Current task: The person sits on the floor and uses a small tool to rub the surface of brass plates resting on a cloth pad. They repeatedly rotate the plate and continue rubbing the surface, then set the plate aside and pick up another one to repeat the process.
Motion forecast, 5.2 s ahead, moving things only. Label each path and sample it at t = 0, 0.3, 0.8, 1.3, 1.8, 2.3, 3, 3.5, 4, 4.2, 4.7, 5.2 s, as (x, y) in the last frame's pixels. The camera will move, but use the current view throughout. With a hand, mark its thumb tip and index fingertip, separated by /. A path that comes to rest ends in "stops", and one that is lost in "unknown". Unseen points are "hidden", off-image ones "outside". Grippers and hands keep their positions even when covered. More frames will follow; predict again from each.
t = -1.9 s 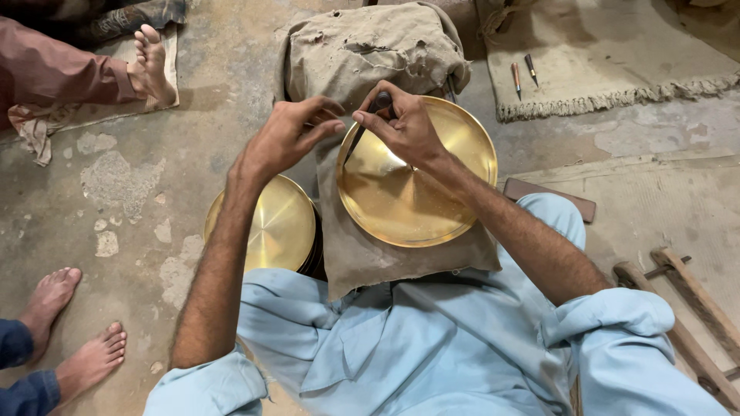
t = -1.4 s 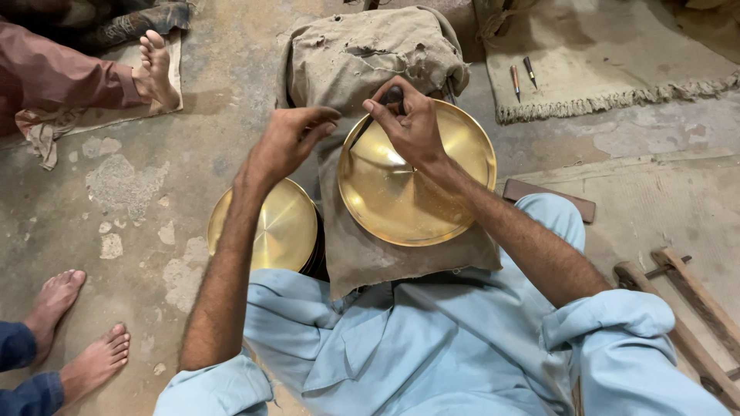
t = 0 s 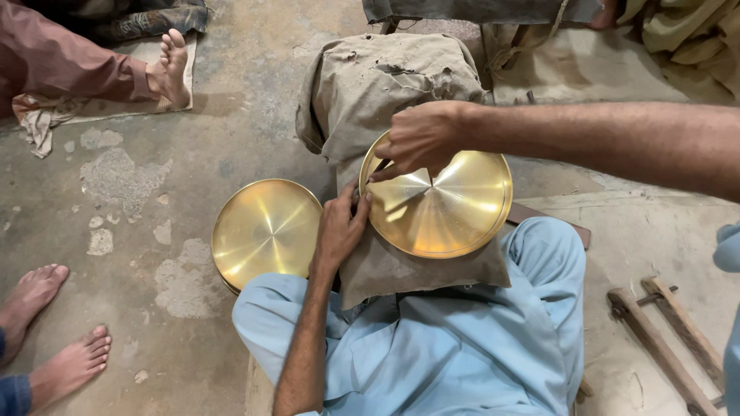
metal divider tool: (387, 164) (385, 164) (432, 179) (435, 180) (388, 156) (431, 181) stops
left hand: (369, 195)/(363, 174) (370, 201)/(362, 173) (370, 202)/(363, 173) (371, 202)/(366, 175) (365, 184)/(361, 171) (368, 205)/(357, 209) (367, 202)/(353, 207) (368, 207)/(355, 213) (365, 191)/(358, 194) (370, 206)/(359, 212) (366, 202)/(359, 207) (365, 173)/(359, 170)
right hand: (432, 176)/(367, 181) (435, 182)/(371, 181) (438, 177)/(419, 141) (442, 186)/(402, 141) (437, 181)/(367, 172) (437, 178)/(416, 140) (436, 176)/(423, 140) (443, 183)/(439, 135) (439, 183)/(406, 137) (443, 179)/(443, 138) (441, 183)/(411, 134) (435, 181)/(377, 158)

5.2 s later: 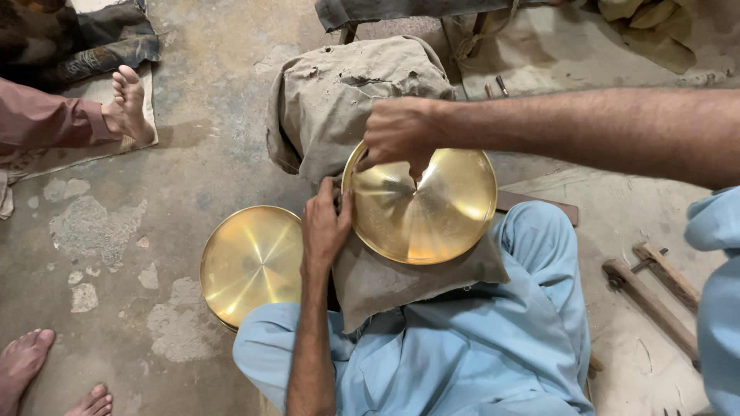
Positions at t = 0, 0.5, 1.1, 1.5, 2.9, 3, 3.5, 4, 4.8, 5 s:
left hand: (348, 187)/(341, 184) (351, 201)/(343, 197) (359, 211)/(347, 216) (353, 187)/(344, 188) (348, 174)/(341, 178) (349, 174)/(343, 177) (350, 205)/(341, 214) (362, 221)/(353, 230) (364, 218)/(355, 228) (348, 187)/(342, 190)
right hand: (420, 184)/(358, 169) (420, 180)/(363, 155) (431, 183)/(440, 138) (422, 180)/(368, 156) (416, 177)/(369, 158) (417, 177)/(372, 153) (414, 172)/(387, 142) (433, 186)/(437, 134) (433, 187)/(451, 135) (419, 174)/(392, 144)

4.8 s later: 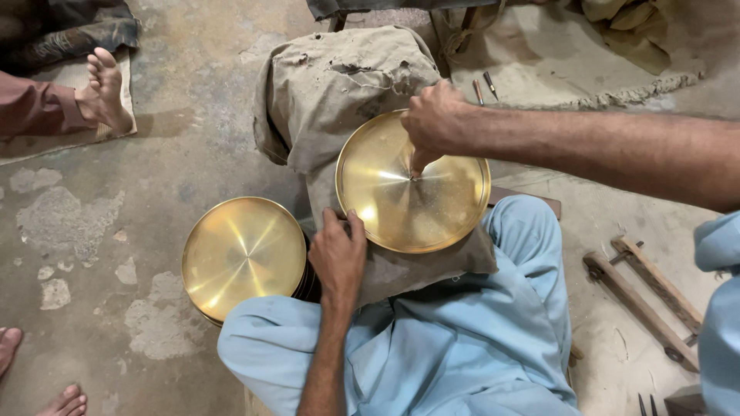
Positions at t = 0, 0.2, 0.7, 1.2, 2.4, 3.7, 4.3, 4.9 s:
metal divider tool: (412, 174) (409, 174) (417, 174) (413, 173) (474, 169) (563, 232) (566, 239) (566, 239)
round brass plate: (413, 181) (413, 183) (416, 182) (414, 181) (380, 179) (245, 170) stops
round brass plate: (244, 257) (244, 257) (244, 257) (244, 257) (244, 257) (241, 259) (227, 265) (166, 212)
left hand: (353, 210)/(344, 220) (337, 179)/(331, 182) (358, 215)/(349, 224) (343, 187)/(340, 195) (304, 172)/(305, 179) (219, 173)/(224, 198) (188, 221)/(181, 221) (73, 193)/(72, 211)
right hand: (422, 180)/(440, 128) (408, 166)/(382, 136) (427, 182)/(451, 135) (422, 176)/(402, 123) (441, 199)/(445, 102) (517, 246)/(549, 161) (516, 256)/(544, 169) (516, 257)/(544, 168)

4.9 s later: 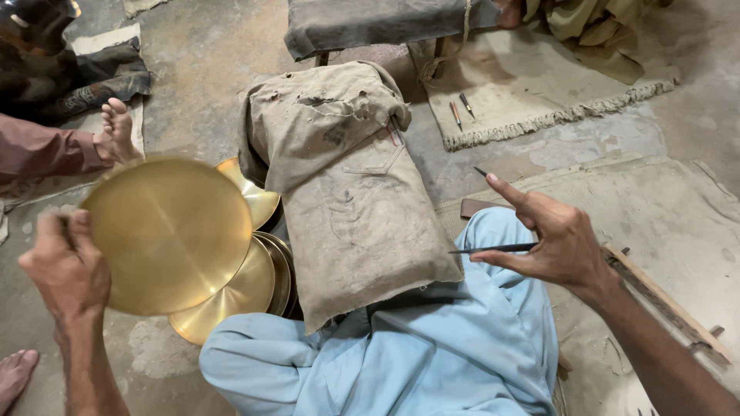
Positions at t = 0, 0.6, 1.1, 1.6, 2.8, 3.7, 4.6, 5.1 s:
metal divider tool: (520, 240) (420, 194) (373, 196) (372, 198) (377, 204) (387, 206) stops
round brass plate: (164, 236) (375, 215) (377, 216) (377, 216) (377, 216) (385, 215) stops
left hand: (82, 221)/(82, 238) (309, 203)/(298, 216) (379, 206)/(383, 193) (377, 204)/(382, 196) (359, 203)/(363, 192) (316, 219)/(316, 205) (324, 232)/(317, 238) (326, 230)/(322, 236)
right hand: (478, 261)/(493, 175) (415, 218)/(369, 148) (377, 209)/(328, 168) (380, 207)/(336, 171) (385, 198)/(327, 172) (399, 215)/(409, 167) (392, 199)/(363, 166) (398, 204)/(362, 162)

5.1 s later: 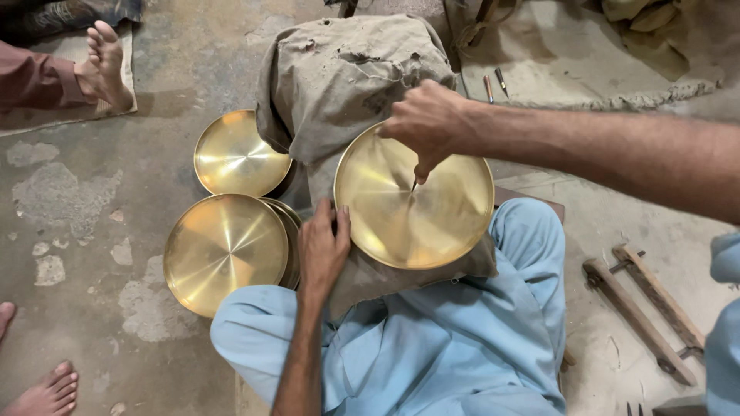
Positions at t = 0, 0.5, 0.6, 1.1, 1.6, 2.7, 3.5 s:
left hand: (345, 207)/(339, 212) (345, 175)/(337, 175) (345, 194)/(337, 193) (339, 173)/(334, 174) (341, 193)/(334, 201) (350, 210)/(345, 219) (351, 212)/(344, 222)
right hand: (426, 186)/(391, 135) (418, 179)/(355, 158) (422, 185)/(363, 147) (419, 178)/(354, 159) (427, 186)/(399, 128) (432, 187)/(427, 127) (430, 186)/(433, 129)

